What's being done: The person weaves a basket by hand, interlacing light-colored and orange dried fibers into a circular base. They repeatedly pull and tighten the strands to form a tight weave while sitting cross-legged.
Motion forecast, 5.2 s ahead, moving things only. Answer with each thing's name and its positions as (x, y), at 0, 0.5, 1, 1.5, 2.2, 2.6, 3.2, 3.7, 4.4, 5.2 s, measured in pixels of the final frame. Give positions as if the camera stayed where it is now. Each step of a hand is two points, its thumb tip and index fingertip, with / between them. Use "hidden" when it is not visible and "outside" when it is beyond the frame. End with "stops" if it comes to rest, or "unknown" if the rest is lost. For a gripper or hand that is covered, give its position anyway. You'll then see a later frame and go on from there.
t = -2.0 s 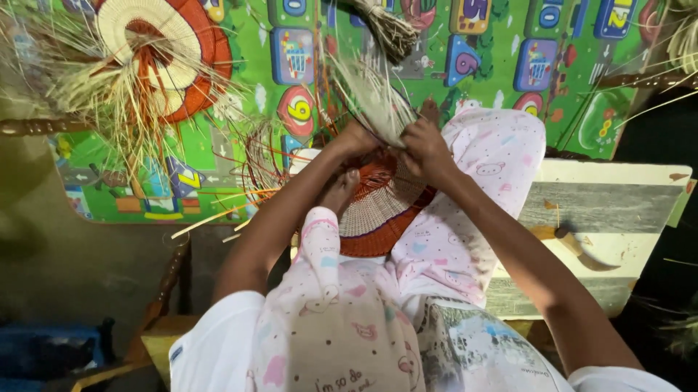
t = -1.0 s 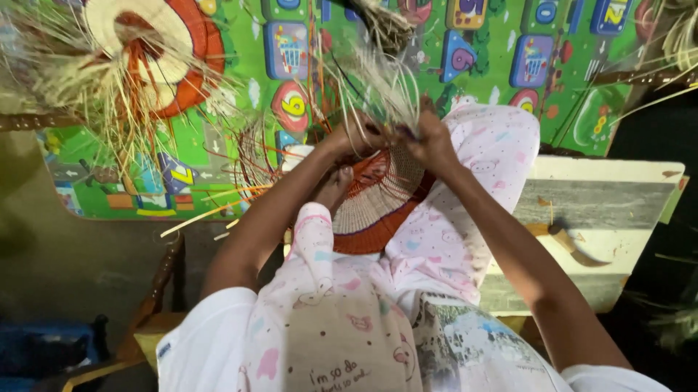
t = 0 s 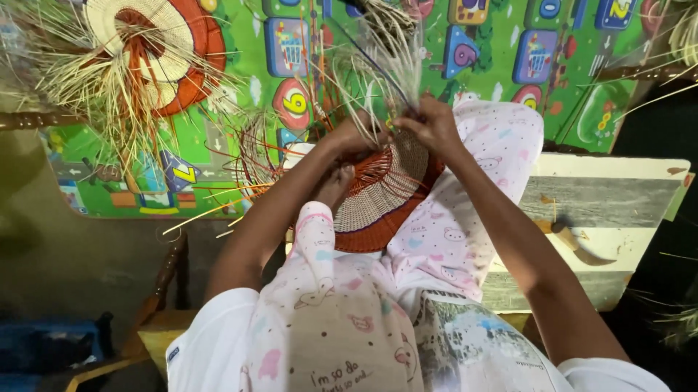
left hand: (393, 142)/(389, 138) (394, 143)/(391, 135) (393, 144)/(395, 118) (401, 146)/(397, 128) (406, 136)/(398, 126) (402, 135)/(394, 126) (404, 130)/(397, 121) (405, 125)/(397, 117) (408, 127)/(402, 118) (409, 125)/(403, 116)
right hand: (394, 130)/(411, 124) (397, 140)/(401, 130) (396, 131)/(402, 129) (408, 138)/(411, 138) (400, 121)/(410, 117) (398, 116)/(402, 109) (399, 130)/(411, 126) (410, 125)/(412, 124) (417, 115)/(422, 115) (406, 117)/(412, 109)

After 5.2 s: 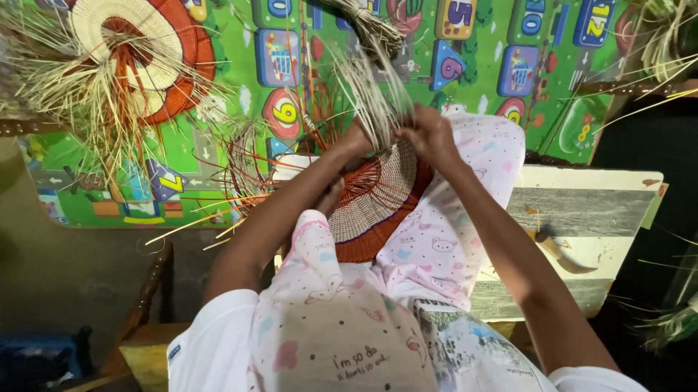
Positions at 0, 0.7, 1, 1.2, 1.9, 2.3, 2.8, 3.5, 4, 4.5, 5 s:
bunch of light-colored weaving fibers: (371, 100) (372, 98) (376, 101) (376, 104) (380, 104) (377, 100) (377, 94) (383, 130) (383, 140) (402, 165) (407, 177)
left hand: (399, 140)/(393, 131) (399, 138)/(393, 129) (402, 143)/(396, 134) (400, 142)/(395, 133) (402, 142)/(397, 133) (402, 145)/(397, 136) (379, 113)/(372, 118) outside outside/(301, 3) (315, 39)/(327, 24) (394, 119)/(391, 124)
right hand: (396, 132)/(402, 125) (406, 142)/(411, 143) (405, 123)/(409, 120) (407, 137)/(412, 135) (409, 139)/(411, 137) (408, 136)/(411, 124) (408, 124)/(409, 103) (467, 236)/(461, 240) (395, 216)/(384, 192) (537, 298)/(569, 295) (415, 123)/(414, 128)

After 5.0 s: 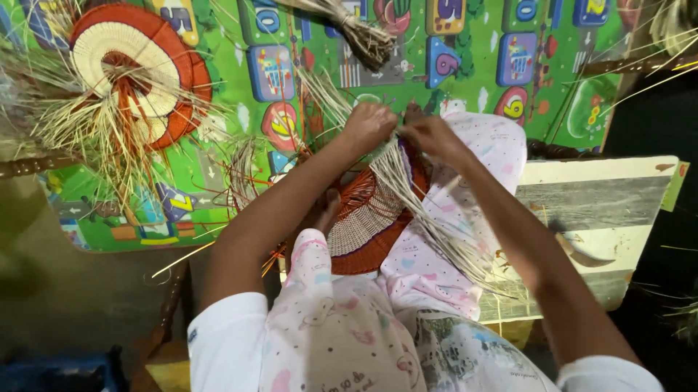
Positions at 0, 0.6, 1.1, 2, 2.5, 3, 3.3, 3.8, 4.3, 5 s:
bunch of light-colored weaving fibers: (401, 185) (400, 185) (399, 187) (399, 184) (398, 185) (398, 190) (398, 189) (391, 185) (391, 185) (364, 98)
left hand: (386, 126)/(383, 131) (389, 151)/(394, 143) (396, 134)/(388, 135) (380, 123)/(384, 125) (383, 129)/(380, 122) (361, 180)/(363, 195) (353, 190)/(354, 206) (287, 221)/(293, 224) (303, 220)/(298, 230) (374, 173)/(368, 168)
right hand: (404, 130)/(403, 136) (437, 104)/(431, 111) (395, 137)/(398, 145) (400, 123)/(398, 130) (398, 122)/(393, 130) (395, 130)/(396, 128) (395, 144)/(402, 142) (350, 201)/(346, 197) (403, 155)/(392, 143) (376, 160)/(380, 145)

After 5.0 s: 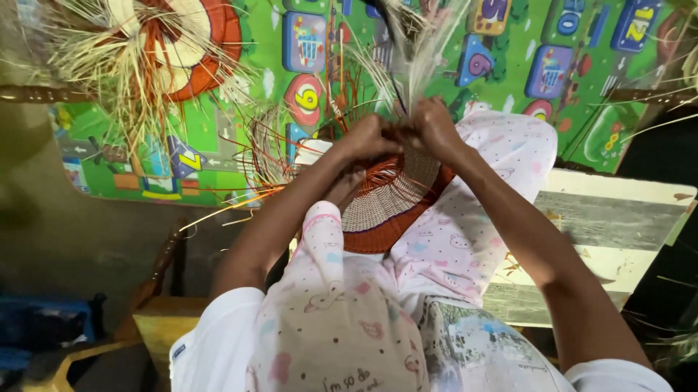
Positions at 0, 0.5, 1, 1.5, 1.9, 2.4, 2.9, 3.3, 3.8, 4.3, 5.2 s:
bunch of light-colored weaving fibers: (406, 78) (389, 89) (387, 93) (389, 88) (397, 94) (389, 98) (393, 98) (393, 95) (391, 98) (393, 97) (389, 91)
left hand: (403, 155)/(396, 150) (403, 148)/(395, 147) (405, 148)/(398, 140) (409, 146)/(405, 135) (411, 148)/(405, 136) (405, 153)/(402, 144) (408, 141)/(407, 135) (407, 139)/(408, 124) (400, 126)/(406, 114) (402, 124)/(407, 113) (410, 127)/(413, 119)
right hand: (404, 144)/(410, 130) (395, 130)/(409, 127) (405, 135)/(415, 134) (405, 126)/(422, 129) (415, 126)/(425, 123) (419, 140)/(422, 136) (417, 124)/(423, 123) (422, 131)/(421, 131) (412, 147)/(422, 142) (417, 133)/(425, 132) (421, 118)/(437, 113)

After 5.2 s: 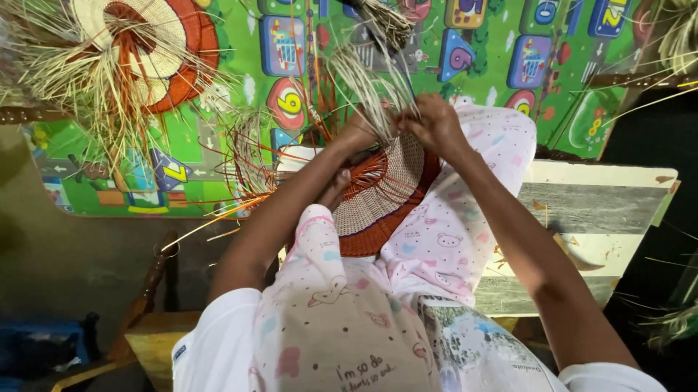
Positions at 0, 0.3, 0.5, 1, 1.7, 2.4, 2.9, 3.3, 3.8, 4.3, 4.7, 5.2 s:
bunch of light-colored weaving fibers: (369, 93) (372, 94) (370, 94) (374, 89) (378, 94) (384, 93) (385, 96) (388, 96) (389, 74) (395, 135) (409, 155) (411, 166)
left hand: (392, 128)/(395, 119) (395, 128)/(397, 120) (397, 130)/(398, 122) (402, 132)/(401, 125) (404, 130)/(401, 125) (411, 132)/(398, 130) (403, 122)/(389, 124) (405, 126)/(394, 128) (365, 83)/(369, 94) (285, 11)/(300, 26) (394, 89)/(398, 80) (391, 109)/(395, 106)
right hand: (402, 118)/(418, 112) (405, 119)/(410, 117) (396, 113)/(402, 109) (402, 112)/(405, 105) (413, 128)/(414, 127) (408, 106)/(408, 105) (421, 125)/(420, 123) (415, 126)/(418, 132) (376, 138)/(380, 129) (504, 302)/(502, 301) (501, 258)/(494, 269) (411, 113)/(409, 116)

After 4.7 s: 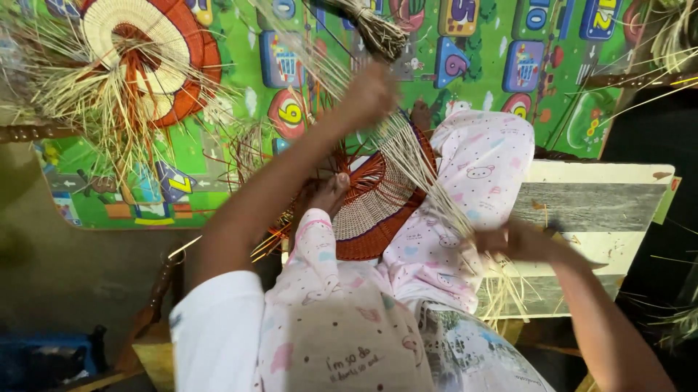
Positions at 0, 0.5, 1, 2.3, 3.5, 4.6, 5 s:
bunch of light-colored weaving fibers: (406, 155) (409, 167) (413, 169) (410, 169) (414, 170) (410, 173) (425, 178)
left hand: (390, 92)/(393, 83) (389, 112)/(392, 109) (396, 133)/(402, 126) (404, 123)/(390, 118) (398, 139)/(394, 138) (365, 160)/(364, 155) (362, 189)/(356, 188)
right hand: (499, 254)/(492, 265) (408, 115)/(406, 118) (426, 110)/(423, 114) (400, 90)/(404, 102) (413, 78)/(408, 84) (375, 152)/(371, 152) (401, 131)/(391, 124)

